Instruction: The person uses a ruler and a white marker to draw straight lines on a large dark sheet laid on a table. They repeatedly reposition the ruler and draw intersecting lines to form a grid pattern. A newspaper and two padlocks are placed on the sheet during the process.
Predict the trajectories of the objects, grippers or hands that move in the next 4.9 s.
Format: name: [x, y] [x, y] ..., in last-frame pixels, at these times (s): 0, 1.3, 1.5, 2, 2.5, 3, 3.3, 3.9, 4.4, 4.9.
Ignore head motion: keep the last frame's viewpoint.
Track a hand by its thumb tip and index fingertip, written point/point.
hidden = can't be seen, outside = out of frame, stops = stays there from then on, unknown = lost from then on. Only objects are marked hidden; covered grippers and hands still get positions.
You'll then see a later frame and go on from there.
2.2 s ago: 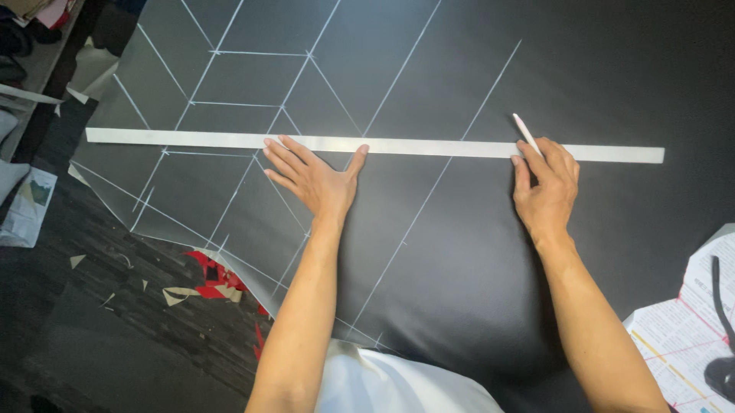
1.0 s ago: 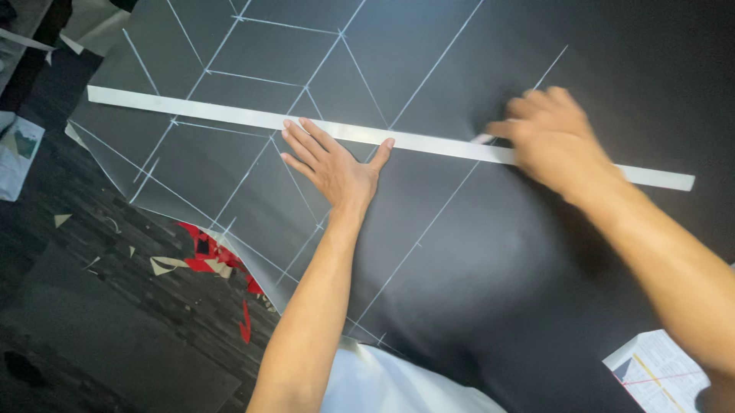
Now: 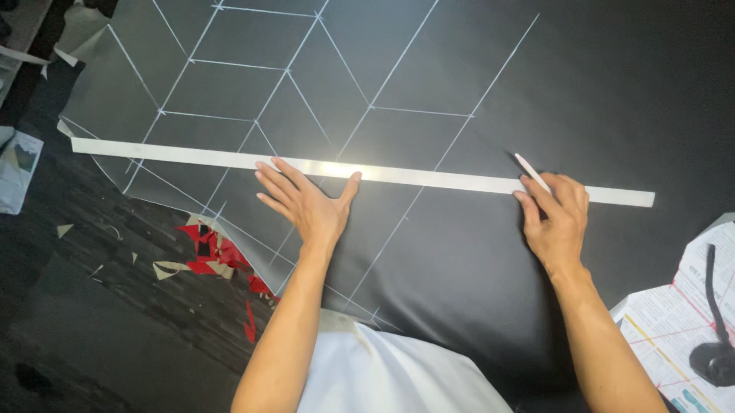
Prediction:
long metal ruler: [363, 172] [363, 172] [361, 173] [349, 171] [348, 173] [357, 201] [360, 210] stops
white marker: [532, 173] [510, 162] [455, 171] [435, 170] [419, 166] [521, 201] [525, 214] stops
left hand: [359, 177]/[273, 160] [365, 178]/[273, 159] [365, 178]/[273, 159] [366, 179]/[273, 159] [365, 179]/[271, 162] [356, 215]/[275, 190] [358, 218]/[275, 197] [359, 214]/[274, 195] stops
right hand: [518, 195]/[525, 179] [525, 187]/[507, 168] [490, 182]/[466, 172] [472, 170]/[441, 165] [453, 165]/[422, 160] [508, 227]/[515, 209] [510, 236]/[516, 221] stops

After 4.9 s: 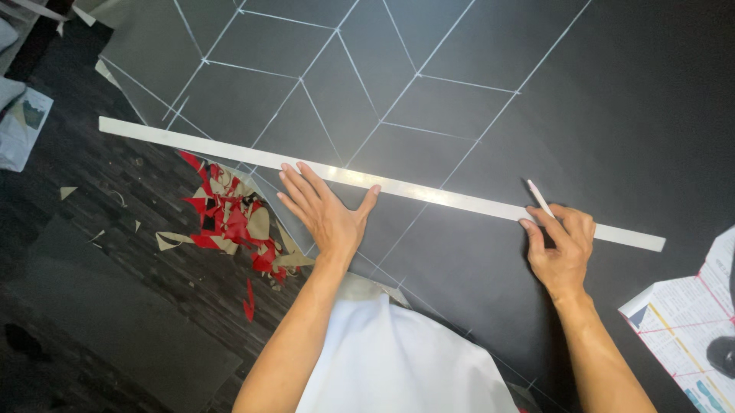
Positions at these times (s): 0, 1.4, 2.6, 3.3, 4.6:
long metal ruler: [381, 185] [380, 181] [362, 180] [355, 188] outside
white marker: [541, 200] [483, 181] [451, 188] [476, 179] [690, 372]
left hand: [380, 190]/[296, 165] [380, 190]/[296, 165] [383, 190]/[298, 165] [384, 190]/[301, 168] [533, 297]/[548, 276]
right hand: [524, 222]/[531, 210] [477, 214]/[475, 196] [489, 191]/[452, 181] [502, 191]/[479, 174] [651, 354]/[687, 356]

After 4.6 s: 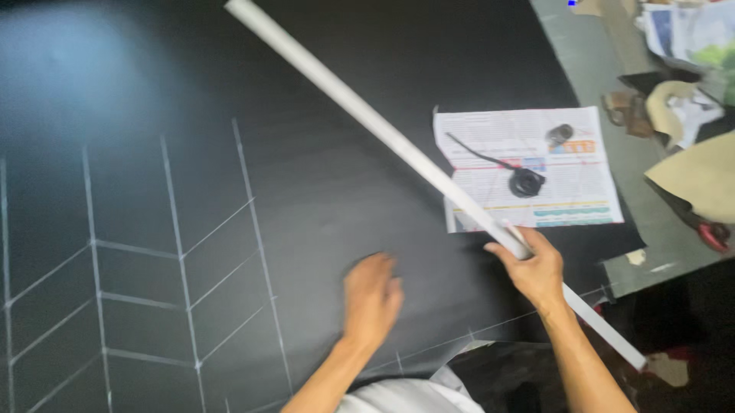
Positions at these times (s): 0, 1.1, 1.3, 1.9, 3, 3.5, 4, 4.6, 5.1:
long metal ruler: [442, 184] [586, 201] [568, 198] [525, 177] [498, 236] stops
white marker: [518, 236] [575, 267] [580, 249] [553, 239] [664, 147] [647, 138] [580, 179] [481, 240] [471, 235]
newspaper template: [528, 170] [479, 205] [430, 216] [294, 222] hidden [213, 268] [267, 233] [262, 263] [263, 266]
shiny open brass padlock: [618, 108] [618, 108] [618, 108] [618, 108] [618, 108] [648, 108] [580, 129] [402, 263] [387, 263]
dark brown long-shackle padlock: [641, 117] [641, 117] [641, 117] [641, 117] [641, 117] [622, 140] [603, 163] [453, 263] [441, 257]
left hand: [395, 286]/[390, 263] [432, 286]/[423, 248] [373, 296]/[365, 261] [274, 246]/[233, 225] unknown
right hand: [491, 247]/[509, 227] [553, 269]/[569, 265] [559, 248]/[573, 249] [552, 248]/[554, 248] [660, 152]/[668, 148] [638, 142]/[653, 146] [603, 143]/[602, 145] [462, 244]/[459, 245] [452, 237]/[461, 222]

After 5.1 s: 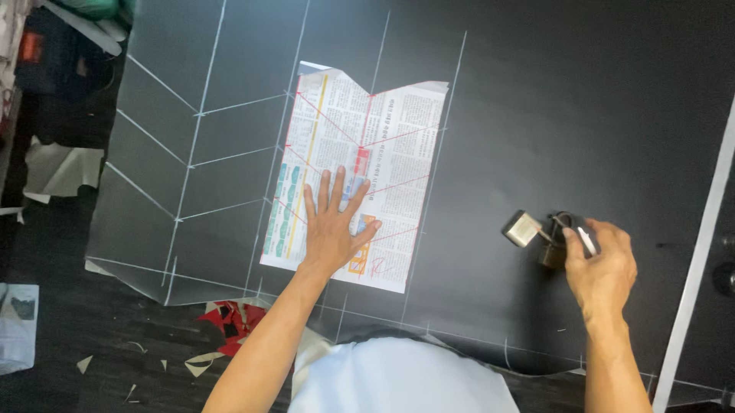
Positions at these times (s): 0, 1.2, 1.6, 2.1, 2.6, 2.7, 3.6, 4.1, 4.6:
white marker: [587, 241] [528, 231] [528, 229] [527, 231] [530, 231] [529, 231] [438, 179] [368, 165] [552, 257]
newspaper template: [355, 184] [345, 183] [343, 184] [342, 184] [349, 180] [348, 180] [331, 175] [310, 184] [319, 200]
shiny open brass padlock: [524, 229] [516, 223] [514, 222] [513, 224] [519, 221] [518, 221] [398, 166] [305, 152] [323, 160]
dark brown long-shackle padlock: [554, 249] [558, 225] [558, 225] [558, 225] [558, 225] [558, 225] [558, 225] [558, 225] [548, 239]
left hand: [379, 225]/[366, 182] [379, 226]/[365, 183] [378, 226]/[365, 183] [378, 226]/[366, 183] [379, 227]/[366, 184] [379, 226]/[366, 183] [383, 226]/[367, 182] [380, 228]/[364, 186] [349, 275]/[321, 239]
right hand: [563, 233]/[581, 223] [502, 237]/[531, 205] [503, 234]/[531, 204] [504, 236]/[530, 206] [504, 234]/[533, 203] [504, 233]/[533, 203] [417, 191]/[434, 153] [363, 176]/[371, 141] [529, 254]/[556, 235]

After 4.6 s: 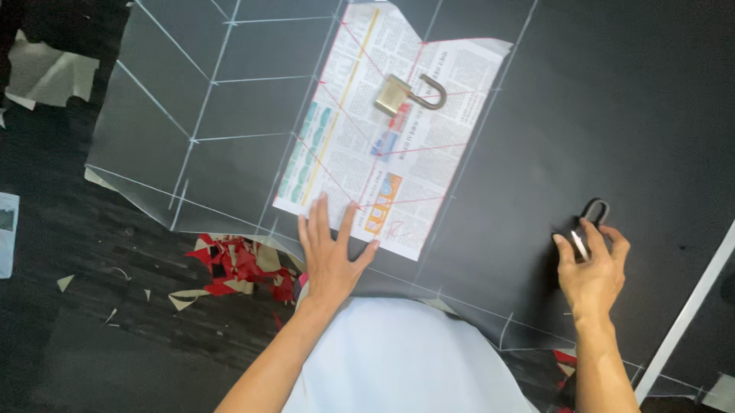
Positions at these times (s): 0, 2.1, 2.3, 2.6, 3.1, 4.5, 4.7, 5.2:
long metal ruler: [687, 315] [687, 315] [687, 315] [617, 127] [480, 104] [493, 74] [476, 86] [466, 73]
white marker: [580, 245] hidden hidden hidden [559, 229] [558, 168] [499, 120] [451, 80]
dark brown long-shackle padlock: [590, 227] [402, 246] stops
left hand: [376, 242]/[353, 201] [355, 36]/[352, 2] [349, 23]/[357, 6] [349, 13]/[354, 13] [362, 28]/outside [375, 20]/outside [376, 22]/outside [375, 27]/outside

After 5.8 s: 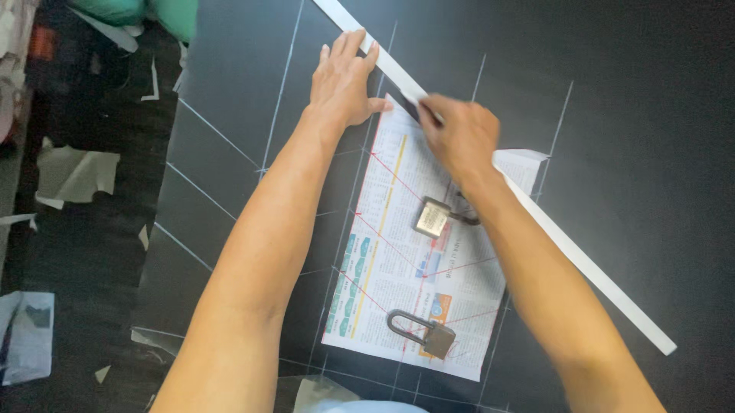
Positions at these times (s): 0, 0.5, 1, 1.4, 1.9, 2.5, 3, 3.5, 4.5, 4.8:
long metal ruler: [496, 172] [498, 158] [471, 140] [518, 114] [471, 129] [510, 128] [512, 129] [514, 131] stops
white marker: [550, 197] [617, 231] [570, 208] outside [561, 155] [592, 118] [600, 109] [601, 111] [604, 115] [604, 116]
left hand: [386, 113]/[374, 46] [384, 107]/[369, 40] [353, 109]/[361, 76] [357, 103]/[351, 101] [385, 143]/[374, 144] [401, 156]/[393, 142] stops
right hand: [424, 110]/[424, 105] [592, 252]/[595, 234] [566, 236]/[567, 224] outside [563, 154]/[573, 137] [566, 133]/[605, 88] [575, 122]/[603, 88] [578, 121]/[604, 90] stops

